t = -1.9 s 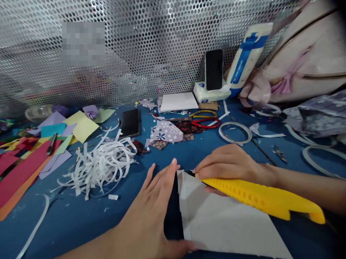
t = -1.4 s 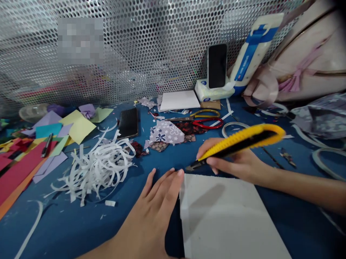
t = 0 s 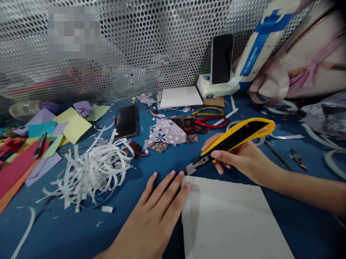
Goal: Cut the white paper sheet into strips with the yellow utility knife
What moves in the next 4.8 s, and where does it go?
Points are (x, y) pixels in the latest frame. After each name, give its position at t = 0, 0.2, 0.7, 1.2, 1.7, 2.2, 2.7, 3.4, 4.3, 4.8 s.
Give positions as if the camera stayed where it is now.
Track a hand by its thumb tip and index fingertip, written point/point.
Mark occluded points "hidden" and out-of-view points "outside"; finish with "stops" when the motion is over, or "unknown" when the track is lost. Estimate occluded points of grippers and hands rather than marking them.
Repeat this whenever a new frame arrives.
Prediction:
left hand: (183, 250)/(191, 186) outside/(191, 187) outside/(192, 187) outside/(192, 188) outside/(192, 188) outside/(192, 188) outside/(192, 188) outside/(193, 188) stops

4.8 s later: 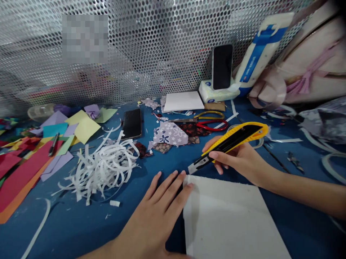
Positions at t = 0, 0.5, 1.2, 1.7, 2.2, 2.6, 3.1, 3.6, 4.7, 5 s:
right hand: (205, 157)/(206, 153) (204, 157)/(206, 154) (204, 156)/(204, 156) (204, 156)/(206, 154) (204, 160)/(205, 157) (204, 157)/(206, 155) (204, 160)/(205, 157) (204, 163)/(205, 160) (204, 158)/(205, 156) (205, 167)/(204, 162)

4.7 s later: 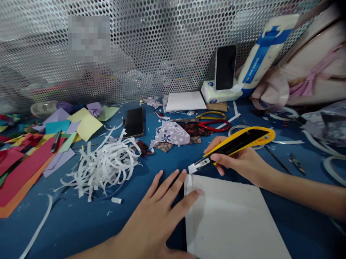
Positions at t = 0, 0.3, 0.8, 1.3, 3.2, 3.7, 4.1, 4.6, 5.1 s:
yellow utility knife: (233, 145) (232, 149) (236, 158) (237, 154) (235, 157) (235, 158) (236, 158) (236, 154) (241, 149)
thin white paper strip: (189, 214) (189, 214) (189, 214) (189, 214) outside (101, 148) hidden hidden hidden
right hand: (206, 157)/(207, 156) (207, 167)/(206, 161) (210, 176)/(211, 167) (209, 170)/(211, 163) (208, 177)/(212, 167) (209, 170)/(212, 167) (208, 174)/(211, 166) (211, 166)/(212, 162) (213, 158)/(217, 159)

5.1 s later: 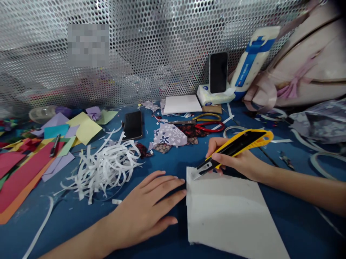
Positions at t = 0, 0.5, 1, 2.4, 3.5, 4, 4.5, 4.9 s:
yellow utility knife: (234, 147) (241, 141) (253, 142) (315, 211) (296, 223) (297, 220) (295, 210) (293, 199)
white paper sheet: (228, 209) (211, 182) (218, 192) (202, 173) (195, 171) (195, 170) (196, 171) (198, 172)
left hand: (177, 217)/(187, 194) (184, 214)/(182, 173) (189, 205)/(183, 156) (192, 245)/(185, 163) (189, 238)/(192, 200) (188, 233)/(191, 202) (187, 231)/(191, 201) (187, 229)/(190, 202)
right hand: (209, 156)/(212, 158) (213, 140)/(210, 143) (217, 140)/(214, 147) (245, 205)/(238, 208) (259, 227)/(258, 218) (258, 225)/(253, 212) (247, 216)/(248, 206) (249, 218)/(242, 204)

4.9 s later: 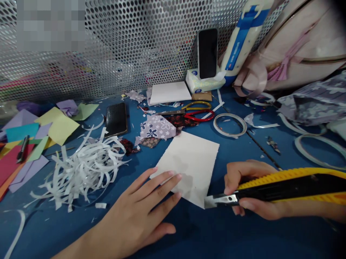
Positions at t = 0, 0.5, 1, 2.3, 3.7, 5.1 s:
yellow utility knife: (281, 188) (279, 189) (279, 188) (283, 241) (262, 245) outside
left hand: (176, 227)/(179, 198) (176, 224)/(179, 198) (176, 226)/(179, 198) (174, 230)/(180, 196) (172, 221)/(177, 193) (175, 223)/(177, 193)
right hand: (237, 211)/(230, 196) (238, 213)/(226, 196) (236, 211)/(227, 196) (244, 244)/(233, 232) (238, 250)/(241, 250) (227, 251)/(211, 243)

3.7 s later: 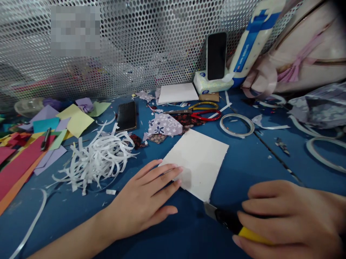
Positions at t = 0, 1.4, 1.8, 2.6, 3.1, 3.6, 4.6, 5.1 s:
yellow utility knife: (265, 239) (258, 253) (255, 254) outside outside outside outside outside
white paper sheet: (195, 163) (195, 163) (190, 161) (195, 165) (196, 170) (195, 174) (192, 169) (192, 169)
thin white paper strip: hidden (188, 190) (177, 182) (187, 185) (167, 178) (153, 172) (165, 165) (170, 162)
left hand: (176, 208)/(182, 185) (179, 211)/(181, 185) (173, 204)/(178, 185) (197, 188)/(176, 190) (167, 160)/(153, 177) (149, 148)/(136, 167) (168, 176)/(166, 178) (168, 182)/(167, 183)
right hand: (240, 243)/(243, 242) (229, 241)/(213, 233) (218, 234)/(202, 218) (226, 237)/(217, 229) (229, 246)/(218, 229) stops

